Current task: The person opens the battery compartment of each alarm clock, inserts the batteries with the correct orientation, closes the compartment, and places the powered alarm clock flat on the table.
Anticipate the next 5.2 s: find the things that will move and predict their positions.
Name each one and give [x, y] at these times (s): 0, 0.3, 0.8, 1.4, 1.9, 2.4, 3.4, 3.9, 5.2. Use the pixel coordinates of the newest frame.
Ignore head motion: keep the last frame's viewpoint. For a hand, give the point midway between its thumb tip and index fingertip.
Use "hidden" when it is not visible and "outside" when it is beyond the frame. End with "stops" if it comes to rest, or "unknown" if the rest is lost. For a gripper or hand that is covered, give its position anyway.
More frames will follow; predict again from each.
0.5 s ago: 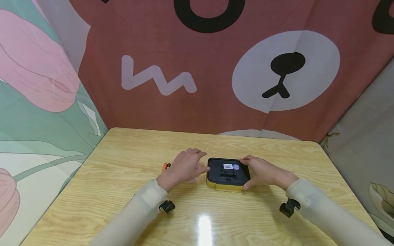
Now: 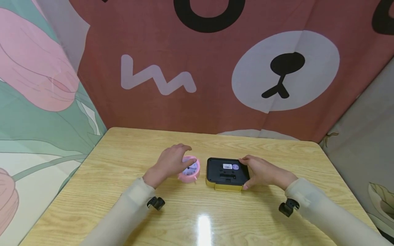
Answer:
orange battery: [164, 168] [164, 168] [164, 168] [164, 168] [163, 167] [162, 166] [167, 160] [175, 158] [198, 158]
left hand: [195, 156] [187, 155] [174, 159] [164, 165] [162, 169] [161, 169] [167, 164] [176, 160] [199, 161]

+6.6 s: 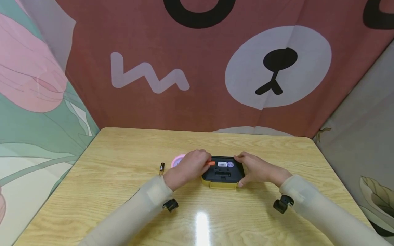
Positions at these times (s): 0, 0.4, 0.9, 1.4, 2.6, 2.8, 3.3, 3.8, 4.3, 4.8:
orange battery: [211, 163] [215, 164] [222, 168] [224, 172] [226, 175] stops
left hand: [213, 166] [217, 167] [224, 171] [226, 174] [229, 170] [230, 169] [229, 171] stops

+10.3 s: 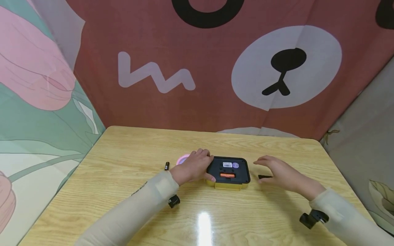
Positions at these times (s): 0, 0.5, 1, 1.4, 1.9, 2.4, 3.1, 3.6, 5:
black battery cover: [265, 177] [265, 177] [266, 177] [265, 178] [264, 177] [263, 173] [259, 171] [254, 172] [235, 173]
right hand: [257, 172] [266, 181] [269, 185] [269, 184] [270, 182] [269, 178] [266, 176] [261, 177] [243, 179]

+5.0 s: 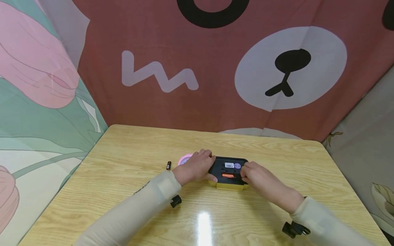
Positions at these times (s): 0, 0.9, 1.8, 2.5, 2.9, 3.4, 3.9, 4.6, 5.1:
black battery cover: [238, 174] [227, 174] stops
right hand: [245, 180] [234, 177] [233, 175] [232, 174] [233, 178] stops

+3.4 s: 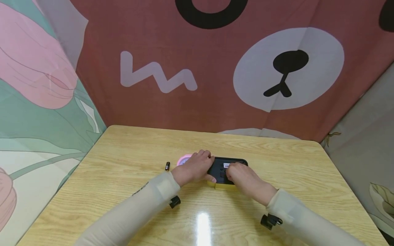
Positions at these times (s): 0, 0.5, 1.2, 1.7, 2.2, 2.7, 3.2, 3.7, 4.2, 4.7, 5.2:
black battery cover: [225, 176] [225, 176] [225, 176] [225, 176] [225, 176] [227, 176] [227, 176] [229, 176] [230, 177] stops
right hand: [232, 180] [231, 179] [232, 178] [231, 179] [231, 181] [231, 175] [236, 170] [242, 172] [244, 173] [246, 173] [243, 171]

